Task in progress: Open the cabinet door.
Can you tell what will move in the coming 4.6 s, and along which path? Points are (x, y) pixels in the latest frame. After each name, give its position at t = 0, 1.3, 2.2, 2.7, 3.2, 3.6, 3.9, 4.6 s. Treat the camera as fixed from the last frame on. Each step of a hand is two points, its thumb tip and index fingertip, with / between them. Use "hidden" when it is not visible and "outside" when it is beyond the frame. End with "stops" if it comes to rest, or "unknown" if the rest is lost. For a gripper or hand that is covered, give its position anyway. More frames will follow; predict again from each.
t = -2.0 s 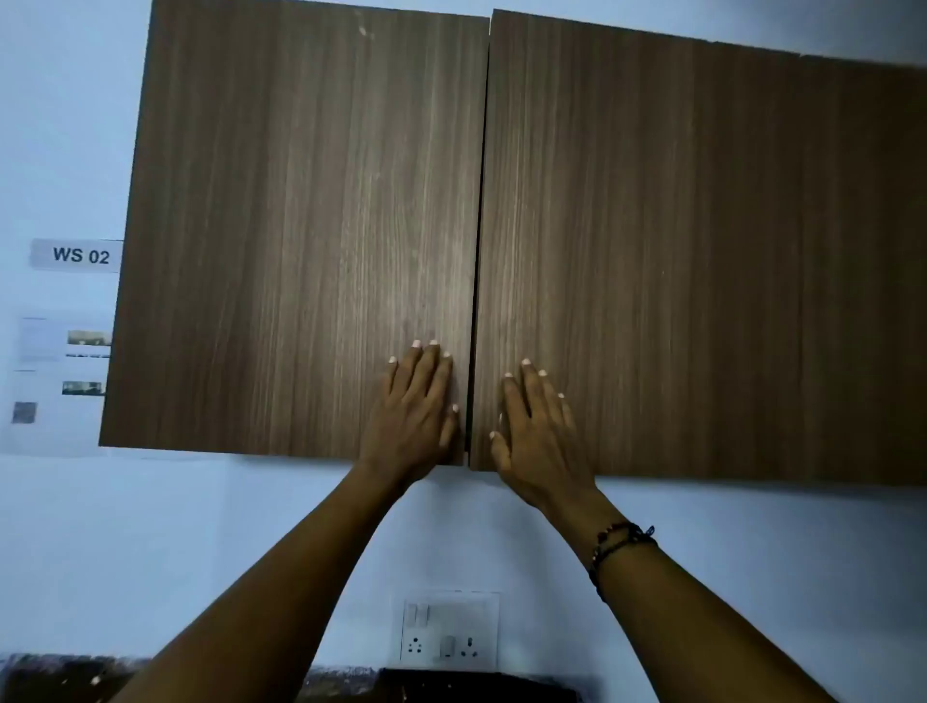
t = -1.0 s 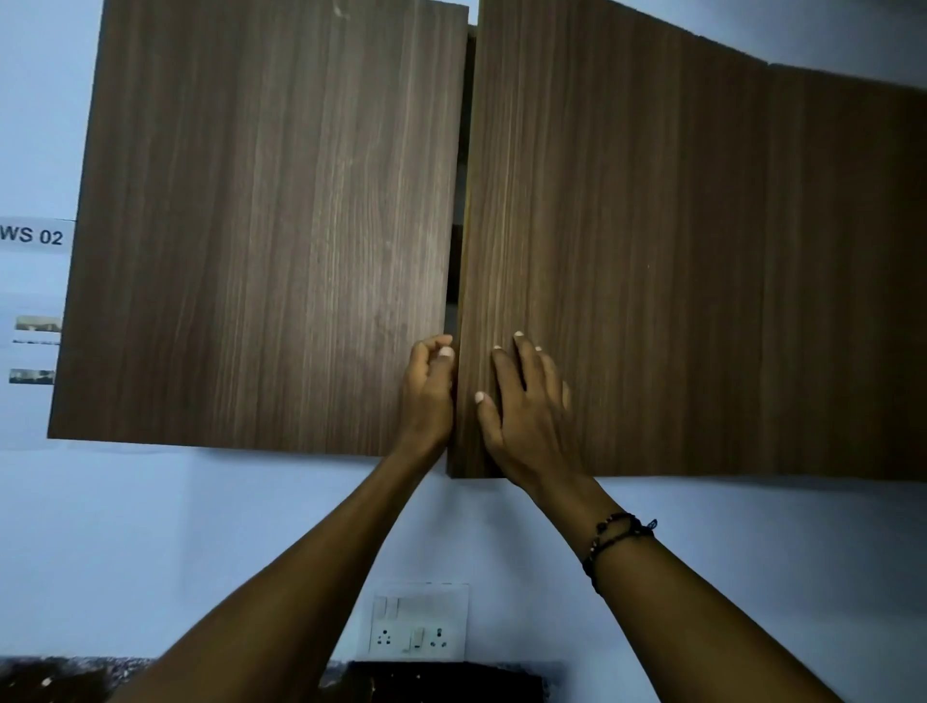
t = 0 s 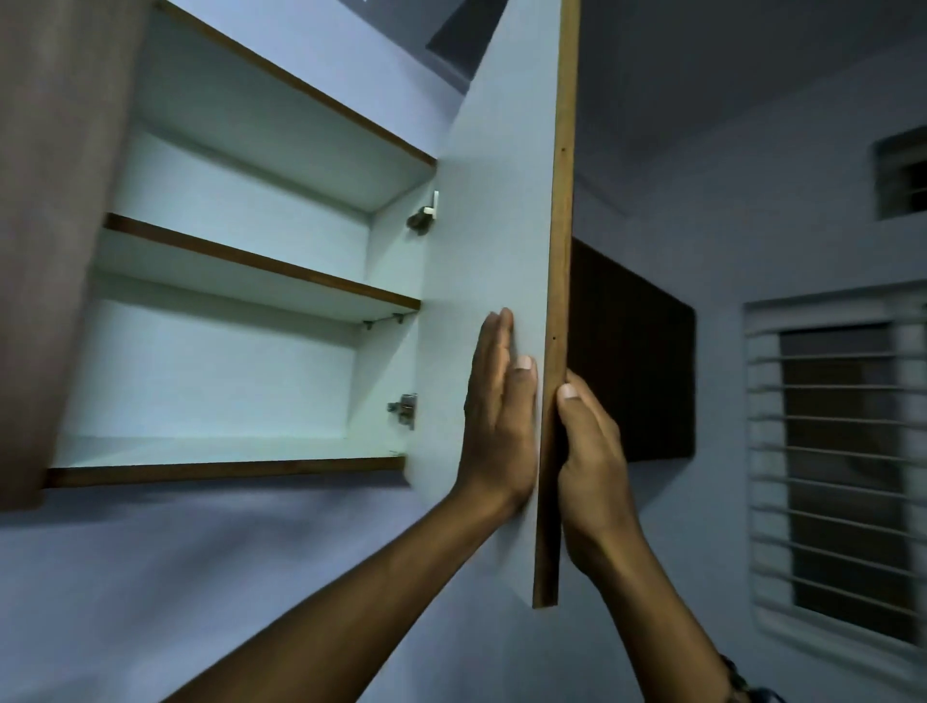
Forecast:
wooden cabinet door, right-hinged: (492, 275) (570, 303) (415, 314) (415, 314) hidden hidden hidden hidden
wooden cabinet door, left-hinged: (55, 239) (55, 239) outside outside outside hidden hidden hidden
left hand: (522, 360)/(505, 310) (479, 395)/(479, 353) (59, 386)/(30, 314) (25, 366)/outside outside unknown
right hand: (565, 385)/(524, 357) (498, 406)/(503, 366) (43, 368)/(87, 345) (56, 352)/(26, 361) outside unknown

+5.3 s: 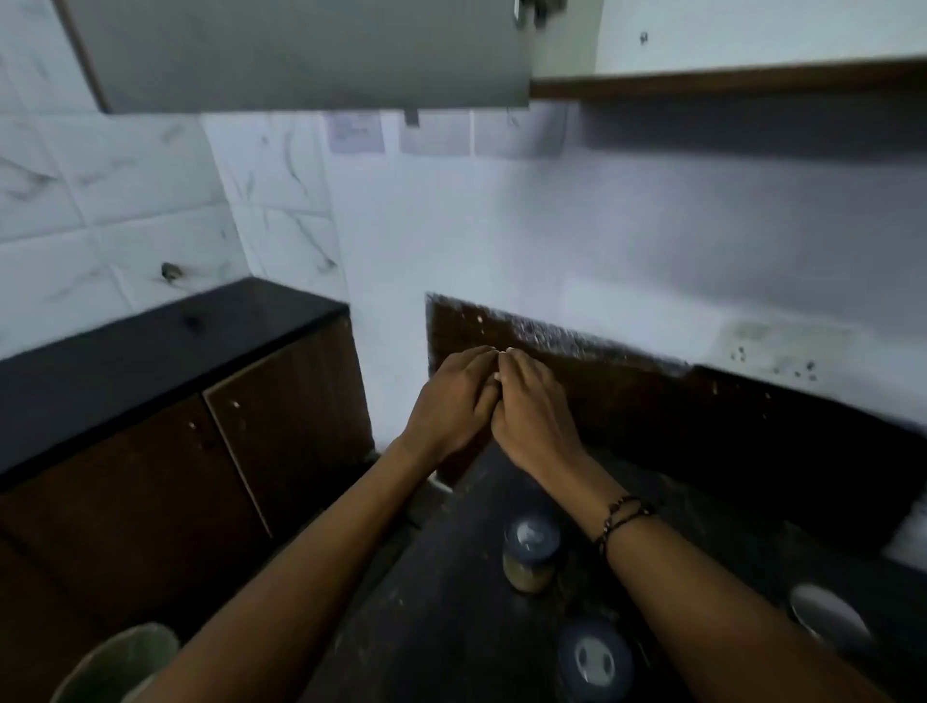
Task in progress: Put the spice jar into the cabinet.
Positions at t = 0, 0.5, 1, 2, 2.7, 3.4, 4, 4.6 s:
grey-lidded jar of yellow-brown spice: (532, 551) (532, 551) (544, 529) (594, 434) (688, 83) (637, 14) (596, 50) (590, 55)
left hand: (493, 374)/(501, 351) (545, 530)/(547, 515) (541, 532)/(533, 517) (569, 408)/(566, 411) (672, 11)/(642, 56) (606, 25)/outside (591, 45)/(594, 39) (608, 55)/(618, 41)
right hand: (501, 381)/(502, 352) (538, 555)/(545, 516) (522, 575)/(553, 520) (620, 414)/(606, 415) (725, 71)/(725, 20) (657, 19)/outside (611, 46)/(610, 40) (661, 64)/(660, 34)

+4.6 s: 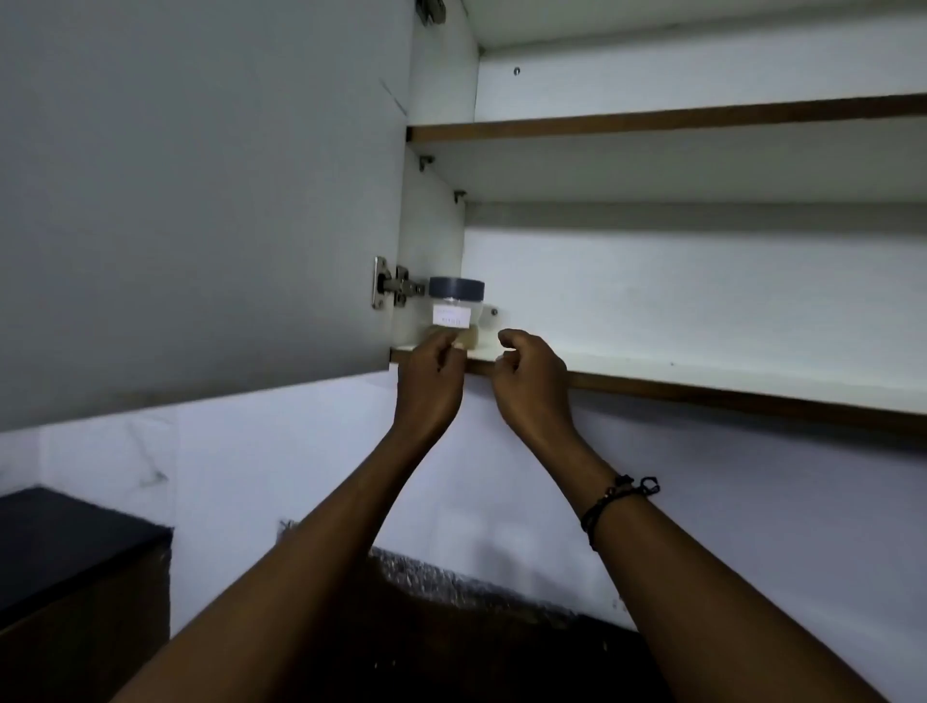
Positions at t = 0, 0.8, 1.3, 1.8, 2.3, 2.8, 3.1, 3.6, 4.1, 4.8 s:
grey-lidded black pepper jar: outside outside outside outside outside (570, 477) (570, 346) (528, 308) (520, 319) (519, 322)
left hand: (456, 347)/(465, 334) outside outside outside outside (519, 422)/(524, 449) (519, 332)/(537, 340) (494, 323)/(517, 305) (491, 332)/(499, 337) (534, 524)/(545, 527)
right hand: (504, 360)/(501, 334) outside outside outside outside (598, 490)/(597, 434) (599, 355)/(611, 348) (543, 333)/(545, 326) (529, 348)/(526, 343) (567, 546)/(561, 550)

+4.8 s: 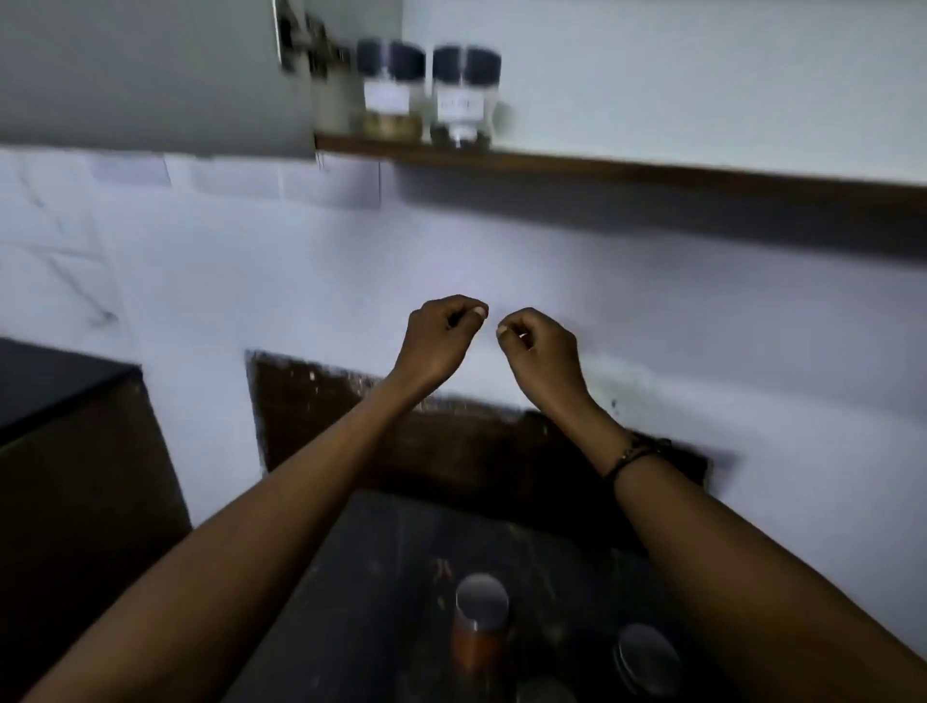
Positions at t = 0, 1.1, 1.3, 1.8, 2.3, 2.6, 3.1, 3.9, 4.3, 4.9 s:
steel-lidded jar of orange chilli powder: (479, 622) (483, 629) (487, 609) (499, 602) (501, 578) (526, 479) (580, 260) (571, 67) (545, 96) (545, 101)
left hand: (474, 313)/(486, 317) (481, 586)/(486, 611) (460, 566)/(466, 596) (485, 567)/(485, 573) (499, 546)/(486, 540) (493, 449)/(498, 448) (529, 223)/(546, 222) (529, 65)/(547, 54) (530, 120)/(538, 114) (547, 117)/(561, 104)
right hand: (505, 331)/(499, 336) (465, 634)/(487, 591) (479, 599)/(498, 554) (523, 562)/(509, 557) (532, 550)/(512, 532) (556, 457)/(545, 449) (621, 251)/(628, 229) (598, 84)/(599, 59) (540, 133)/(531, 98) (584, 127)/(574, 106)

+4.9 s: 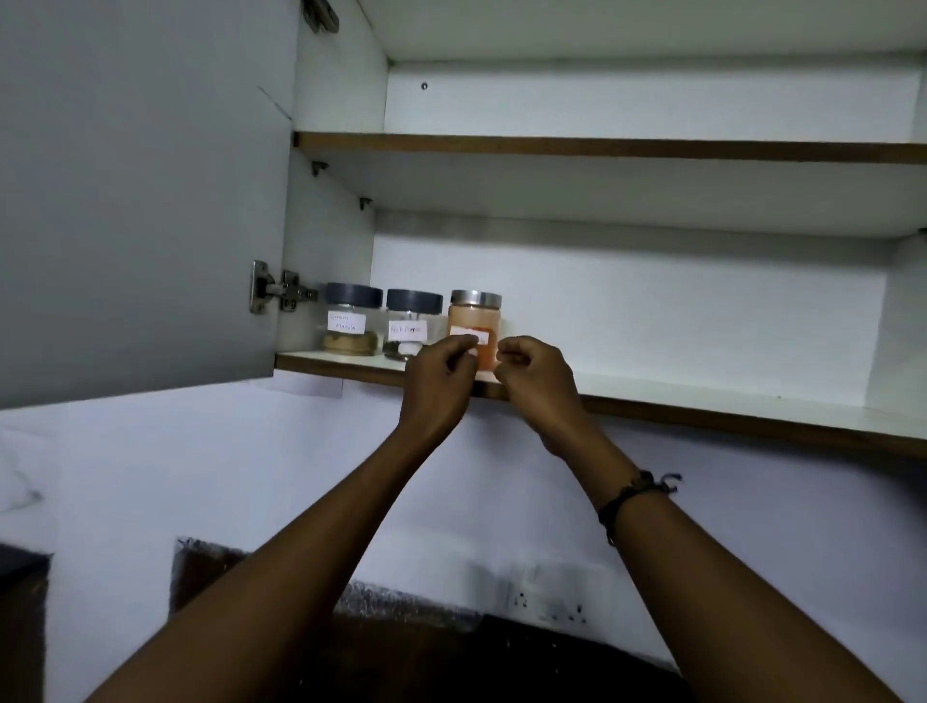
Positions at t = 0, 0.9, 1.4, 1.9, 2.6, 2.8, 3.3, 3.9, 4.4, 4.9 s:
steel-lidded jar of brown spice: outside outside outside outside outside outside (552, 635) (560, 404) (553, 331) (538, 338)
left hand: (469, 353)/(481, 342) outside outside outside outside outside (530, 595)/(523, 583) (522, 389)/(526, 375) (517, 314)/(534, 320) (511, 343)/(522, 347)
right hand: (499, 362)/(491, 345) outside outside outside outside outside (577, 643)/(555, 596) (597, 404)/(596, 391) (575, 339)/(579, 332) (537, 364)/(551, 343)

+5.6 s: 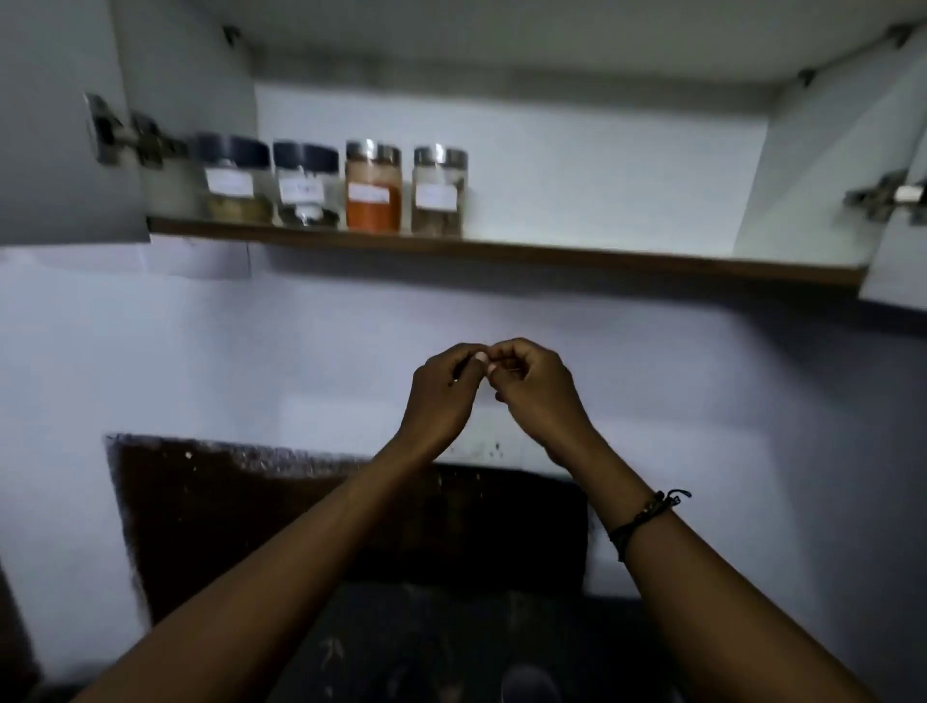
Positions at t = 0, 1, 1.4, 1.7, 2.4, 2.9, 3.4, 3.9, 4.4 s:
steel-lidded jar of cinnamon: hidden outside outside outside (518, 441) (526, 193) (504, 161) (501, 191) (502, 184)
left hand: (477, 356)/(496, 355) outside outside outside (486, 391)/(491, 408) (483, 194)/(489, 177) (472, 175)/(484, 152) (486, 207)/(486, 196) (496, 238)/(509, 225)
right hand: (492, 362)/(483, 356) outside outside outside (541, 445)/(543, 398) (560, 205)/(571, 197) (530, 177)/(529, 166) (500, 217)/(508, 214) (528, 257)/(525, 230)

